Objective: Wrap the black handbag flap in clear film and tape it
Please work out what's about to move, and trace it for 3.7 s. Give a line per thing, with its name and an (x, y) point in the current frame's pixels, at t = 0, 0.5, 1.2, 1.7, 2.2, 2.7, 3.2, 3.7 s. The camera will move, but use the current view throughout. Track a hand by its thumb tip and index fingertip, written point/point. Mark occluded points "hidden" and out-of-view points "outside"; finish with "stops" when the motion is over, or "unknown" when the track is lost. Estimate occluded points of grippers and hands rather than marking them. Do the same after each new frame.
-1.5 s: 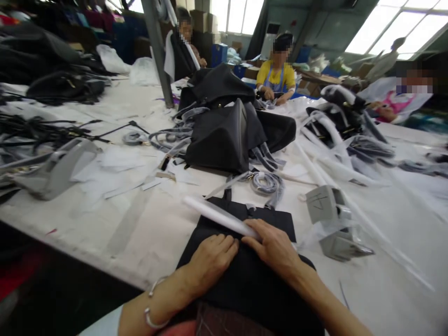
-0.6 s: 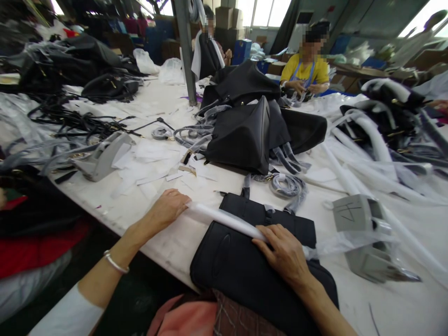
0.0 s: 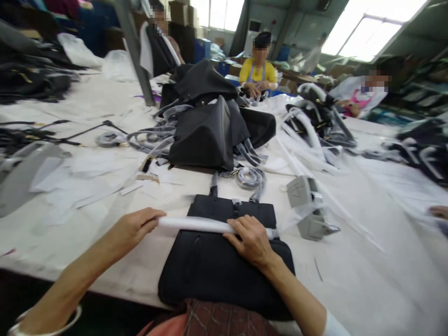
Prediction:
black handbag: (224, 257) (224, 257) (224, 257) (224, 257) (224, 257) (232, 251) stops
clear film strip: (206, 225) (210, 224) (213, 218) (215, 218) (224, 219) (238, 230) (146, 211) (328, 274)
left hand: (161, 221)/(166, 216) (165, 214)/(164, 216) (122, 207)/(120, 211) (75, 187)/(67, 192) (205, 215)/(209, 213) (209, 229)/(212, 220) (211, 232)/(205, 229) (212, 231)/(205, 229)
right hand: (227, 234)/(228, 223) (228, 232)/(232, 216) (235, 225)/(237, 213) (235, 225)/(238, 214) (237, 225)/(237, 215) (277, 251)/(272, 236) (307, 252)/(303, 258) (353, 258)/(360, 267)

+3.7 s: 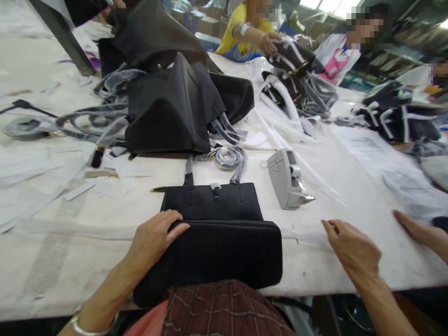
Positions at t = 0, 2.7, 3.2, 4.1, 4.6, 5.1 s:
black handbag: (211, 245) hidden hidden (216, 265) (217, 229) (218, 217)
clear film strip: (301, 235) hidden hidden (88, 220) stops

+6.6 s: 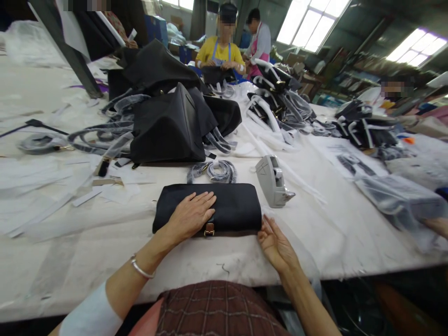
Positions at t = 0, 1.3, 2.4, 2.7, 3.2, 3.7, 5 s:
clear film strip: (283, 235) (239, 213) (237, 213) (212, 206) (214, 207) (223, 207) (229, 209)
left hand: (212, 209)/(217, 198) (204, 208)/(211, 198) (192, 216)/(192, 206) (182, 212)/(185, 203) (190, 203)/(187, 207) (190, 202)/(186, 207) (132, 221)/(137, 223)
right hand: (269, 219)/(267, 218) (210, 216)/(203, 200) (203, 219)/(205, 197) (220, 218)/(221, 201) (246, 209)/(244, 207) (204, 221)/(199, 210) (195, 234)/(182, 216)

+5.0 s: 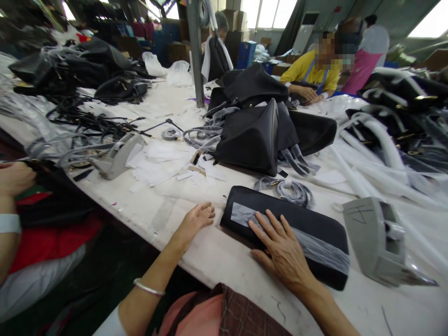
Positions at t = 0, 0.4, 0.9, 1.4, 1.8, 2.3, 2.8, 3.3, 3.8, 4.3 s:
black handbag: (283, 235) (284, 235) (285, 236) (285, 233) (284, 232) (283, 230) (280, 228) (279, 227) stops
clear film strip: (301, 242) (301, 241) (301, 243) (283, 253) (285, 239) (293, 243) (291, 235) (286, 233) (286, 229) (283, 229)
left hand: (212, 207)/(212, 209) (219, 195)/(216, 199) (213, 198)/(211, 202) (248, 227)/(247, 228) (243, 213)/(250, 207) (257, 218)/(254, 220) (257, 216)/(253, 218) (257, 216)/(253, 218) (259, 215)/(256, 218) (260, 210)/(258, 211)
right hand: (255, 247)/(249, 223) (256, 245)/(249, 222) (256, 245)/(249, 222) (257, 246)/(252, 221) (258, 248)/(250, 221) (257, 249)/(251, 222) (323, 250)/(310, 230) (319, 243)/(320, 227) (322, 240)/(322, 235) (326, 238)/(337, 258)

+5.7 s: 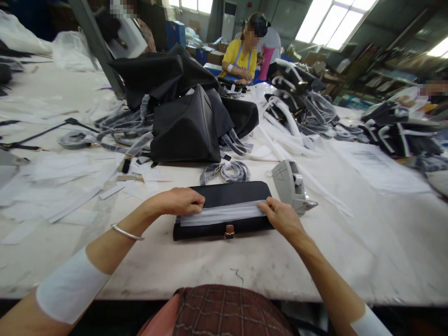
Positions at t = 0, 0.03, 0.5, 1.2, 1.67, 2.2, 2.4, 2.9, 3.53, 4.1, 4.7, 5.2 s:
piece of clear tape: hidden hidden hidden hidden hidden hidden hidden hidden (314, 212) (294, 220) (258, 213) (268, 212)
left hand: (198, 210)/(193, 212) (198, 210)/(193, 212) (244, 233)/(244, 214) (239, 228)/(250, 215) (239, 234)/(249, 221) stops
right hand: (261, 204)/(271, 213) (261, 204)/(271, 213) (261, 203)/(270, 212) (276, 202)/(273, 210) (241, 238)/(242, 209) (250, 241)/(251, 212) (274, 227)/(271, 213) (305, 188)/(303, 195) (317, 213)/(320, 220) (296, 220)/(301, 230) (259, 213)/(269, 214) (266, 210)/(277, 211)

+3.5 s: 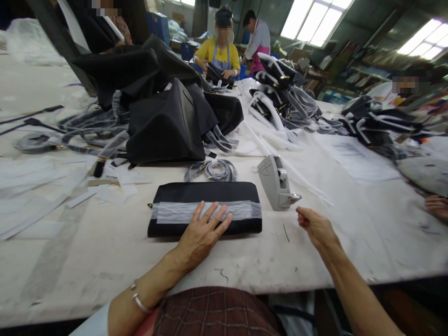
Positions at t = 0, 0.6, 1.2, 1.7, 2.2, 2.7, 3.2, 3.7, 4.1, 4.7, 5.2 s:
piece of clear tape: (297, 205) (277, 214) (242, 210) (252, 209) (260, 210) hidden hidden hidden hidden hidden hidden
piece of clear tape: hidden hidden hidden hidden hidden hidden hidden (297, 205) (283, 215) (241, 214) (249, 213)
right hand: (300, 206)/(302, 213) (278, 214)/(283, 223) (243, 210)/(253, 210) (250, 206)/(262, 206) (265, 210)/(267, 208) (296, 187)/(295, 188) (297, 183)/(300, 177) (297, 206)/(298, 210) (283, 216)/(285, 221) (241, 213)/(248, 215) (246, 211)/(260, 207)

